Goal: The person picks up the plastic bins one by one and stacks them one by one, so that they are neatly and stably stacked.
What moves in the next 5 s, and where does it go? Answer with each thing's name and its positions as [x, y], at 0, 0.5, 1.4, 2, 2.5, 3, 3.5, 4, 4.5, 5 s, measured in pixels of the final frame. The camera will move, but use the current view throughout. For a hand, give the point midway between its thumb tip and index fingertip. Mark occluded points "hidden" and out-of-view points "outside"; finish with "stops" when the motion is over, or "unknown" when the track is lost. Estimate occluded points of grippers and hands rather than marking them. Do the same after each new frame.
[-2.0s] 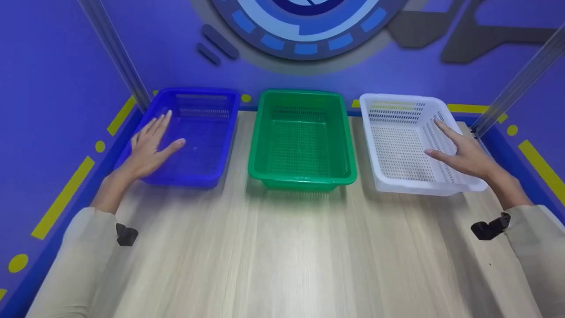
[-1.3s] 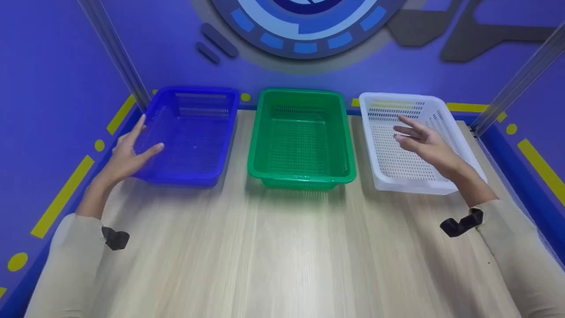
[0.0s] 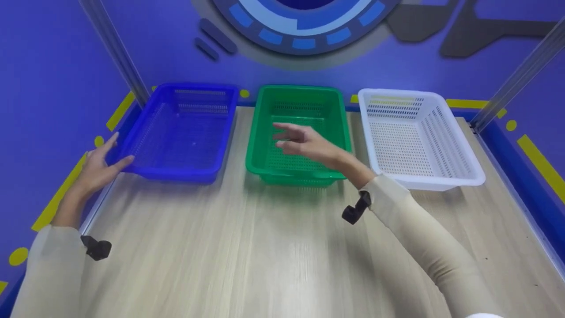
blue plastic basket: [183, 132] [183, 132] [183, 131] [183, 130] [181, 129] [178, 117] [181, 112] [189, 115] [203, 110] [222, 106]
left hand: [130, 147] [132, 148] [132, 153] [131, 155] [128, 154] [124, 149] [128, 147] [135, 144] [147, 141] [167, 137]
right hand: [280, 137] [250, 145] [223, 159] [224, 162] [227, 151] [231, 139] [237, 134] [246, 130] [264, 127] [285, 125]

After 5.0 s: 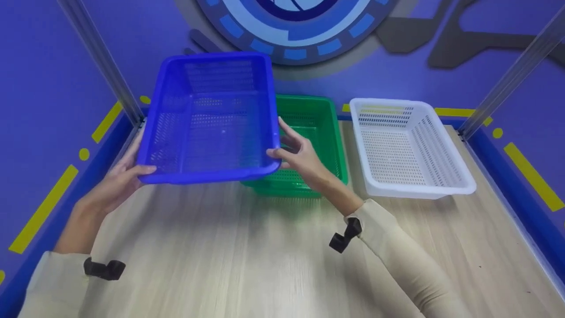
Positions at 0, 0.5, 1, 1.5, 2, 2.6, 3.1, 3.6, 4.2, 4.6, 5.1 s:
blue plastic basket: [214, 117] [236, 115] [258, 116] [280, 113] [294, 116] [299, 123] [297, 128] [294, 133] [292, 139] [292, 143] [289, 143]
left hand: [156, 150] [180, 146] [204, 147] [224, 142] [240, 140] [247, 142] [249, 145] [247, 150] [247, 156] [248, 161] [245, 162]
right hand: [279, 136] [302, 136] [324, 138] [343, 139] [356, 140] [359, 145] [355, 148] [349, 151] [344, 157] [341, 160] [339, 161]

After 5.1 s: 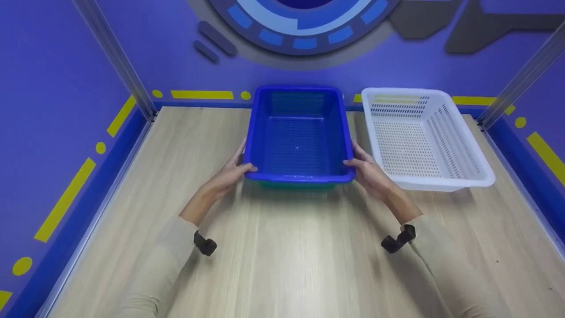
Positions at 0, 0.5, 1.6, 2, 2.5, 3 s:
left hand: [255, 155] [252, 153] [316, 129] [365, 136] [383, 150] [389, 156]
right hand: [350, 153] [351, 154] [447, 140] [482, 135] [499, 147] [483, 163]

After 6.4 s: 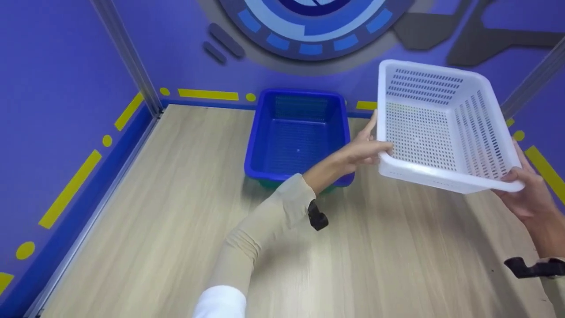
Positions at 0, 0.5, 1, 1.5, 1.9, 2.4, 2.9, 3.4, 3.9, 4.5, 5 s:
white plastic basket: [439, 126] [434, 122] [435, 121] [408, 120] [384, 112] [351, 111] [334, 112] stops
left hand: [386, 133] [379, 127] [376, 127] [349, 126] [326, 123] [296, 124] [283, 124] stops
right hand: [500, 157] [500, 148] [504, 148] [476, 143] [448, 136] [414, 131] [395, 135] stops

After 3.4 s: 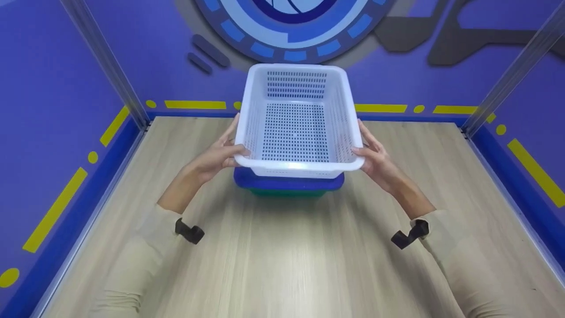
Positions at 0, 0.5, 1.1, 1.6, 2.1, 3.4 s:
left hand: [249, 135] [249, 135] [249, 132] [249, 133] [249, 139] [252, 146]
right hand: [357, 137] [357, 137] [356, 138] [355, 137] [353, 143] [354, 151]

